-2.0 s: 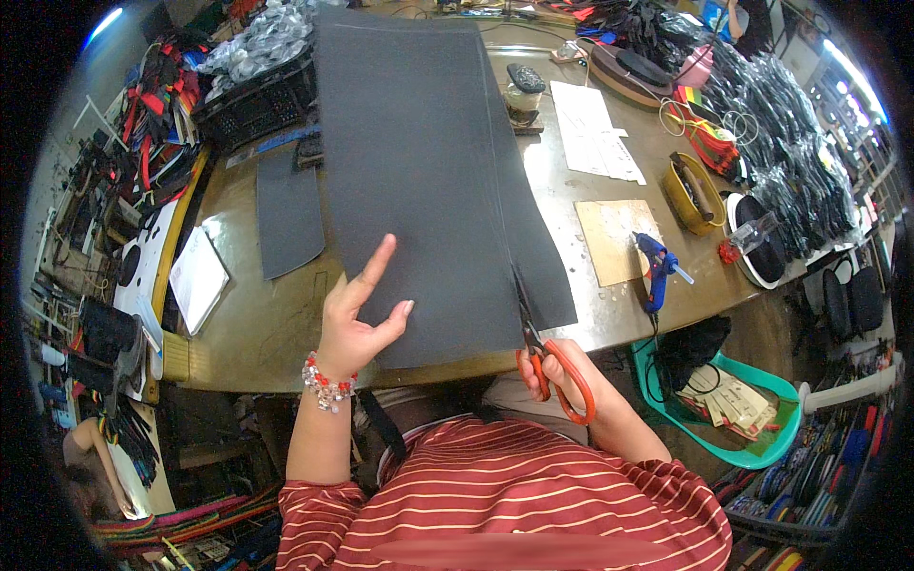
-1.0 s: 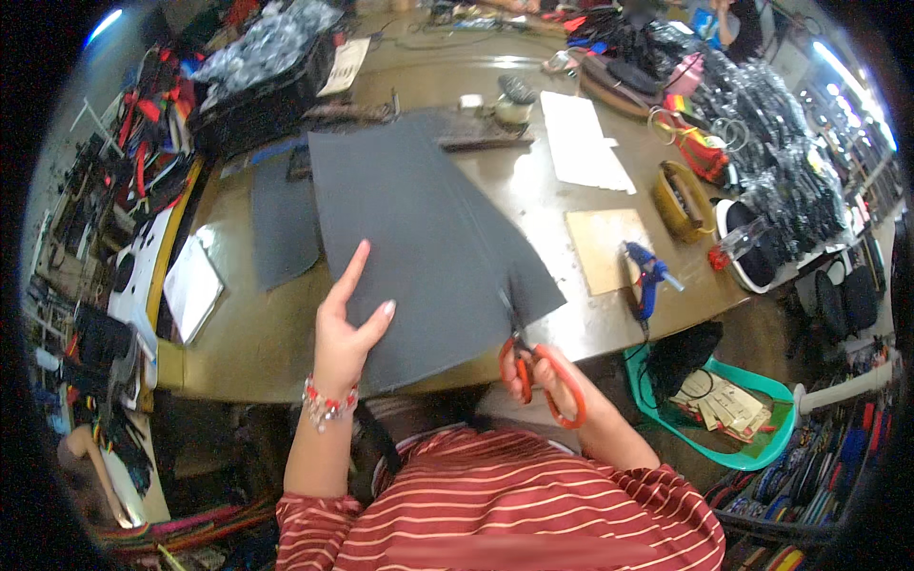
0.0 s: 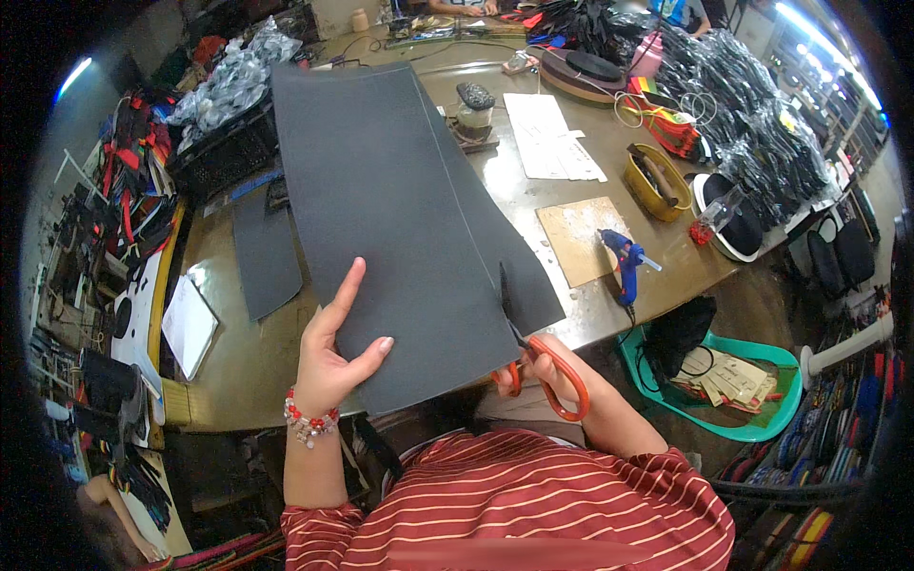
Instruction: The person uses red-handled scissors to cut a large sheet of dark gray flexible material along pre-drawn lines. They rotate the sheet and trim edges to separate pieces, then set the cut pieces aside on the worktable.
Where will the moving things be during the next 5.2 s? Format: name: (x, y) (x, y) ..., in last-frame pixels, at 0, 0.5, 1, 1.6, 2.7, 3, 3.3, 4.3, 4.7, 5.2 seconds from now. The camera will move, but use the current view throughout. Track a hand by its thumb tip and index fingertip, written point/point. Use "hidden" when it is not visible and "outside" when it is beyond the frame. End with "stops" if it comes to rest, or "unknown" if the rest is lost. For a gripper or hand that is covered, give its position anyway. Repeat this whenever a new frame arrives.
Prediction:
red-handled scissors: (524, 348) (523, 365) (526, 361) (526, 362) (518, 283) (518, 283) (518, 283) (518, 283) (518, 283) (508, 280)
large dark gray sheet: (397, 236) (389, 235) (382, 229) (379, 224) (382, 279) stops
left hand: (384, 347)/(356, 265) (377, 349)/(344, 267) (382, 363)/(344, 278) (382, 356)/(345, 278) (479, 318)/(457, 230) outside unknown
right hand: (534, 363)/(515, 384) (527, 389)/(510, 388) (541, 387)/(513, 389) (516, 367)/(515, 387) (557, 299)/(444, 274) unknown

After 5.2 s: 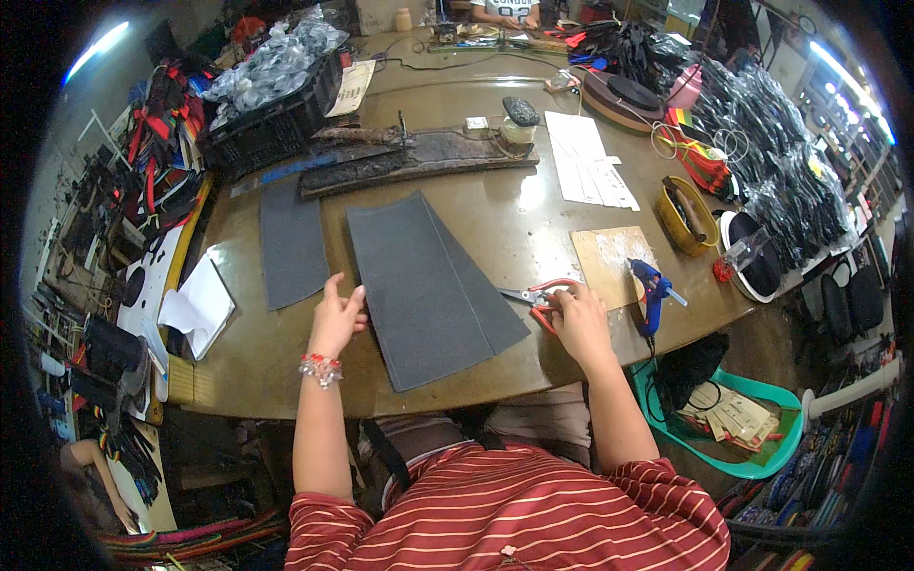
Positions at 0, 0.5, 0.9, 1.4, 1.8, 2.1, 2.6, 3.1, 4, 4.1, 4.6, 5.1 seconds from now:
red-handled scissors: (541, 300) (576, 276) (556, 354) (546, 344) (560, 350) (558, 349) (553, 347) (564, 343) (572, 335) (569, 334) (581, 323) (582, 315)
large dark gray sheet: (427, 291) (453, 293) (419, 256) (436, 264) (451, 248) (444, 243) (439, 243) (452, 247) (466, 260) (463, 261) (482, 277) (486, 277)
left hand: (365, 291)/(347, 274) (417, 291)/(414, 260) (383, 275)/(370, 232) (409, 284)/(391, 230) (420, 296)/(398, 239) (419, 298)/(400, 240) (423, 302)/(404, 245) (437, 317)/(420, 257) (453, 337)/(437, 280) (451, 339)/(437, 281) (465, 353)/(453, 296) (468, 359)/(462, 302)
right hand: (558, 314)/(561, 300) (568, 291)/(578, 280) (548, 362)/(537, 363) (559, 352)/(516, 342) (574, 369)/(522, 341) (561, 370)/(532, 359) (544, 346)/(542, 366) (554, 347)/(551, 357) (564, 335)/(554, 350) (559, 336)/(553, 353) (569, 317)/(552, 337) (571, 309)/(553, 329)

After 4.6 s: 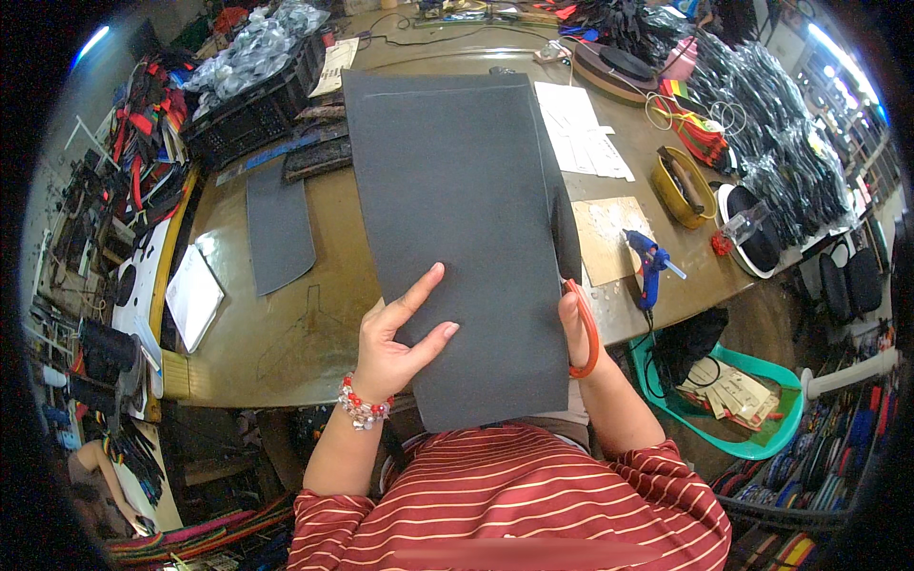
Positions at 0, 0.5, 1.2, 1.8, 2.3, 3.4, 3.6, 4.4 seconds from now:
red-handled scissors: (573, 297) (573, 289) (580, 276) (589, 267) (601, 253) (625, 251) (616, 263) (486, 188)
large dark gray sheet: (466, 250) (471, 250) (477, 255) (495, 269) (513, 283) (404, 286) (395, 282) (395, 282)
small dark gray offcut: hidden hidden hidden hidden hidden (550, 285) (519, 274) (239, 482)
left hand: (453, 331)/(438, 271) (457, 337)/(448, 278) (462, 339)/(453, 281) (474, 352)/(471, 295) (484, 364)/(489, 309) (397, 285)/(391, 250) (543, 362)/(548, 344) (236, 489)/(230, 492)
right hand: (562, 290)/(546, 311) (564, 283)/(546, 304) (571, 270)/(560, 296) (596, 254)/(553, 241) (609, 241)/(556, 230) (646, 238)/(614, 262) (643, 249)/(604, 272) (473, 204)/(493, 200)

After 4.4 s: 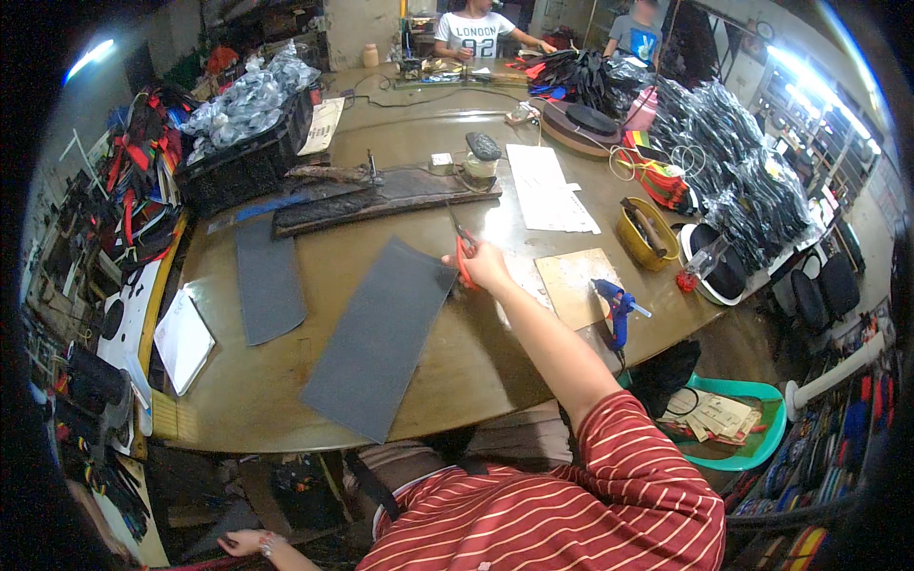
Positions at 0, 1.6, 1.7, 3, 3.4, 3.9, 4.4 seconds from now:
red-handled scissors: (463, 248) (491, 388) (490, 389) (518, 377) (516, 375) (518, 367) (521, 354)
large dark gray sheet: (380, 337) (385, 269) (385, 269) (416, 301) (423, 314) (427, 329) (424, 345)
left hand: (222, 535)/(216, 538) (411, 314)/(403, 300) (410, 316)/(402, 301) (461, 351)/(450, 336) (466, 359)/(455, 347) (473, 370)/(460, 356) (477, 381)/(463, 363)
right hand: (451, 263)/(470, 259) (487, 415)/(483, 406) (485, 414)/(483, 406) (518, 387)/(487, 384) (516, 380)/(485, 382) (516, 370)/(491, 385) (513, 349)/(504, 368)

